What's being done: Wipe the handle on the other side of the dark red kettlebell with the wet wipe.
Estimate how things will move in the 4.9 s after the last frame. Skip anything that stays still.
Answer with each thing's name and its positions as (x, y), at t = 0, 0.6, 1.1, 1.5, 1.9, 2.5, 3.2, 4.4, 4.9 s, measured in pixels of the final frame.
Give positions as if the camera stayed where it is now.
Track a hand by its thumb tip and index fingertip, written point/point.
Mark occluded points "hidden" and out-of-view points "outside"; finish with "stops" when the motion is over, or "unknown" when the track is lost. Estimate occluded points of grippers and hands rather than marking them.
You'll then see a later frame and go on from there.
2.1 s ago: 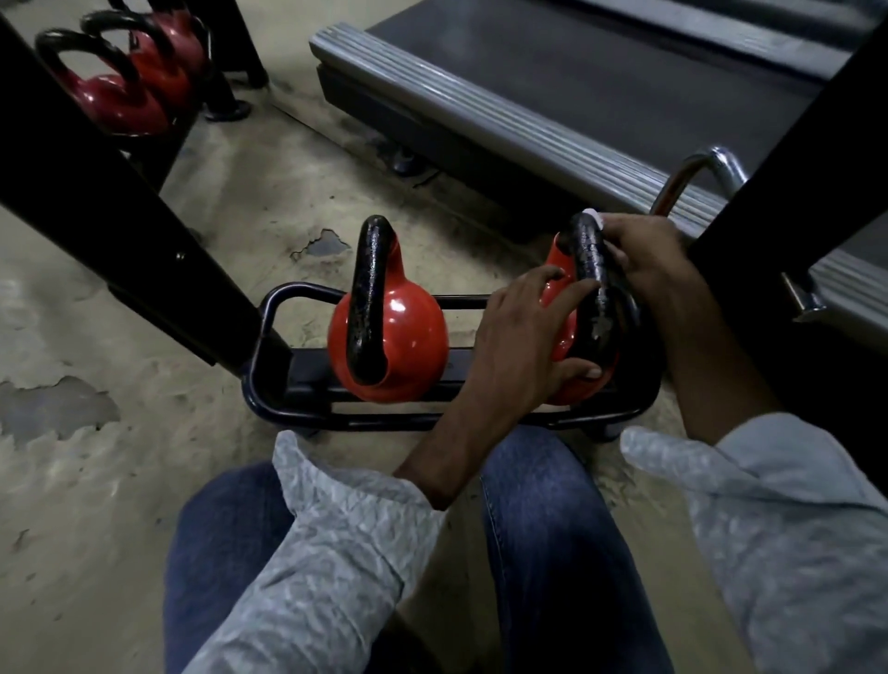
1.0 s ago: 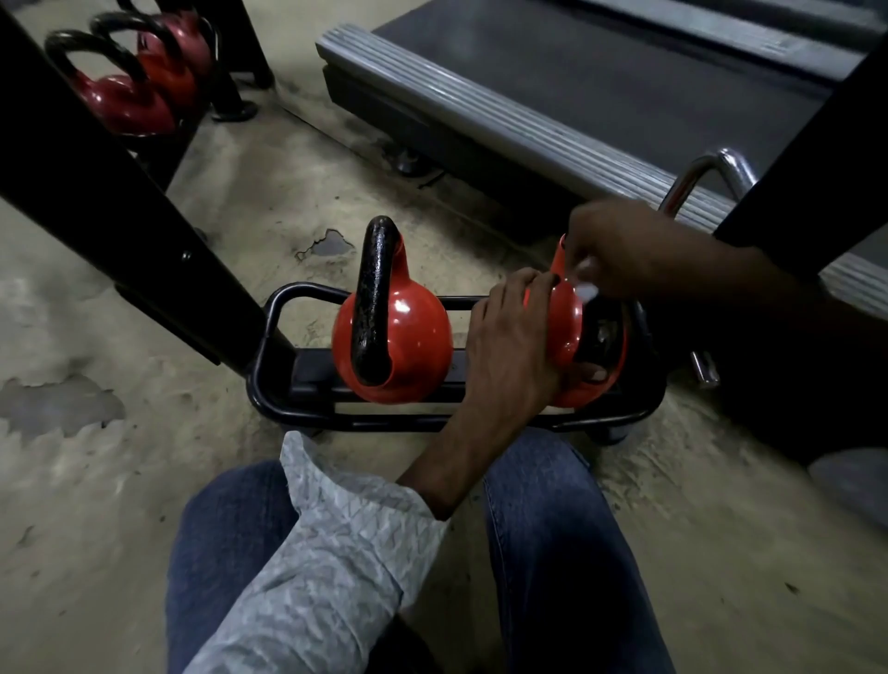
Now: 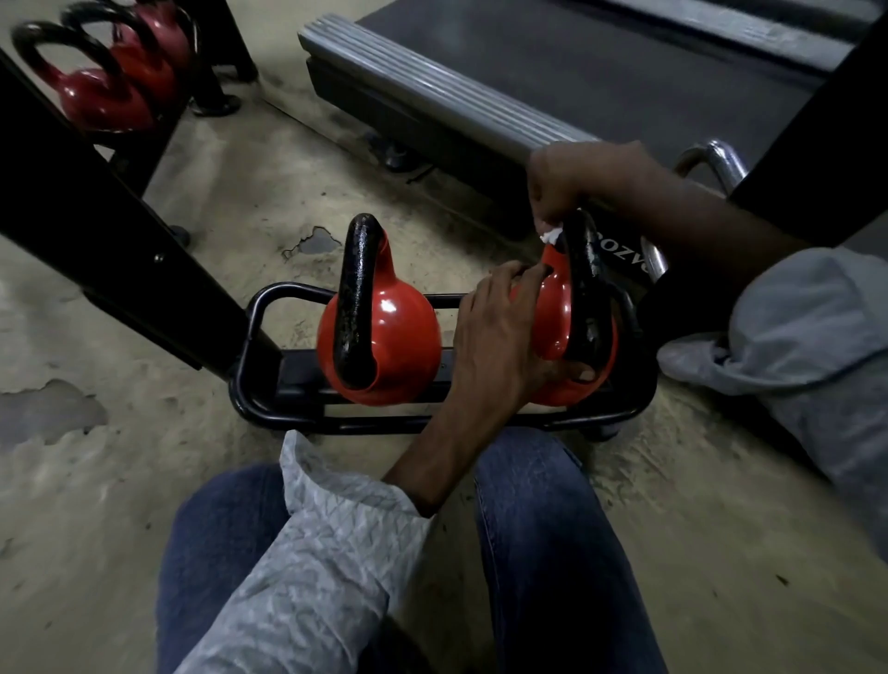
white wet wipe: (552, 235) (588, 314) (594, 219) (611, 321) (563, 336) (614, 325) (562, 280) (602, 245) (597, 223)
left hand: (590, 371)/(540, 268) (588, 371)/(555, 261) (589, 376)/(569, 266) (532, 358)/(566, 266) (520, 355)/(564, 266) (578, 370)/(570, 268) stops
right hand: (552, 239)/(549, 229) (594, 316)/(595, 312) (586, 219)/(584, 223) (617, 318)/(623, 313) (572, 354)/(567, 359) (606, 327)/(607, 312) (576, 286)/(564, 289) (595, 245)/(593, 243) (589, 220)/(589, 223)

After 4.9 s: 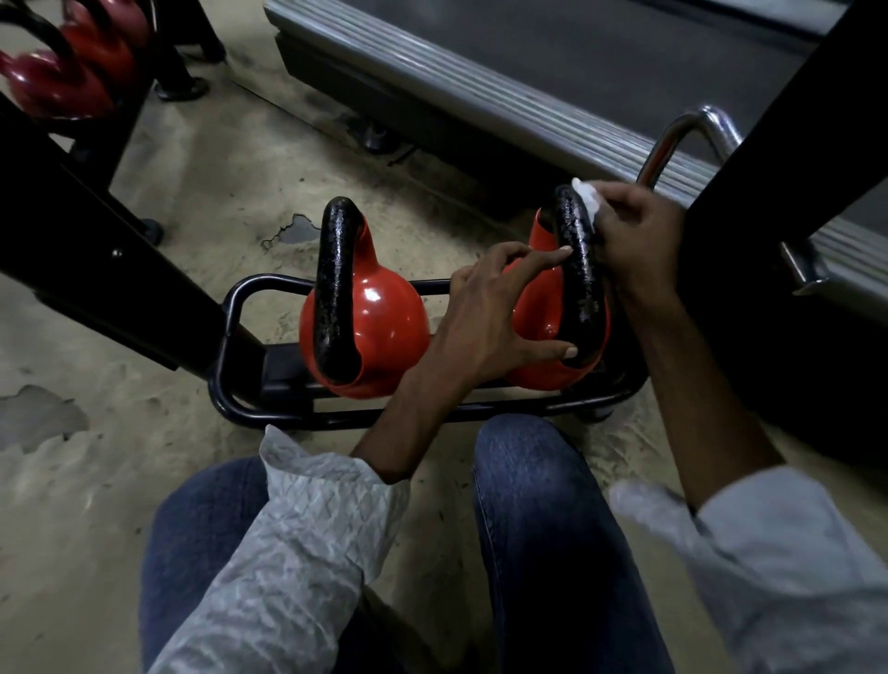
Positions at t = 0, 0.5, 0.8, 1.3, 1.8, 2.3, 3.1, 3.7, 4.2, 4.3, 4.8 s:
white wet wipe: (587, 199) (552, 198) (563, 245) (555, 215) (547, 186) (594, 221) (572, 300) (592, 353) (607, 311) (556, 294) (554, 296)
left hand: (573, 350)/(559, 248) (570, 350)/(556, 248) (570, 352)/(531, 263) (567, 352)/(524, 268) (571, 351)/(526, 274) (572, 352)/(545, 235) (552, 358)/(553, 232) (546, 337)/(557, 234) (583, 350)/(561, 229) stops
right hand: (579, 195)/(578, 199) (552, 185)/(544, 194) (558, 246)/(558, 235) (530, 314)/(545, 312) (543, 193)/(555, 193) (588, 227)/(584, 215) (566, 303)/(568, 298) (588, 356)/(605, 350) (588, 311)/(569, 295) (583, 299)/(562, 295) (582, 293)/(572, 294)

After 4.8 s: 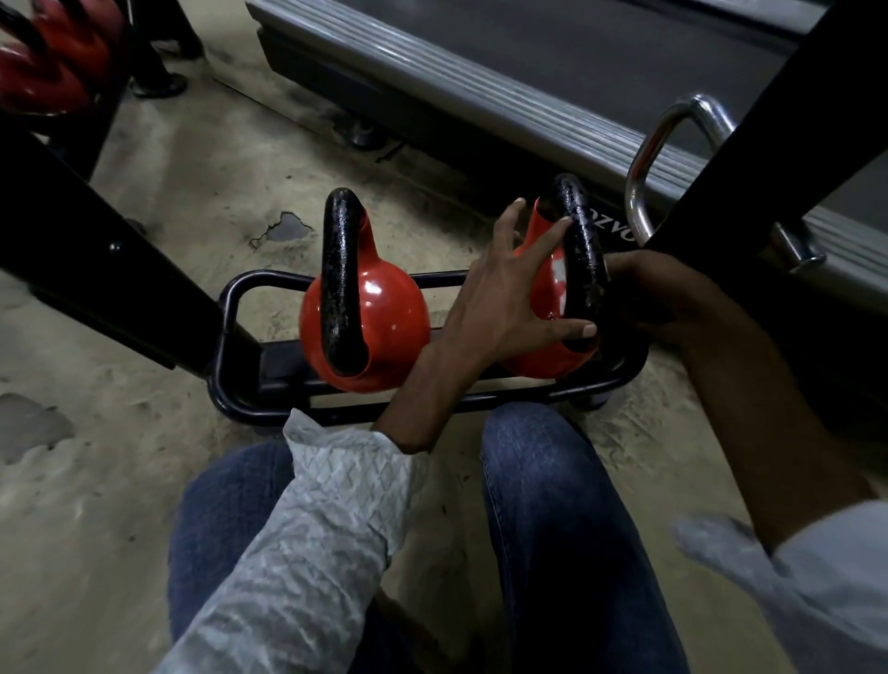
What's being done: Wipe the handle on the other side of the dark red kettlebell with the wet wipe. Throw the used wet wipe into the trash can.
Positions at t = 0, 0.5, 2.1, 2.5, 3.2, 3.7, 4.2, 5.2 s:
white wet wipe: (559, 282) (596, 211) hidden (558, 179) (578, 280) (593, 333) (612, 313) hidden
left hand: (590, 330)/(562, 217) (589, 330)/(561, 216) (592, 329)/(518, 213) (589, 331)/(546, 211) (578, 357)/(558, 220) (567, 345)/(559, 222) (583, 330)/(562, 218) unknown
right hand: (586, 278)/(578, 279) (588, 208)/(582, 212) (549, 218)/(553, 211) (553, 168)/(563, 174) (576, 280)/(573, 270) (593, 334)/(600, 320) (611, 314)/(588, 314) unknown

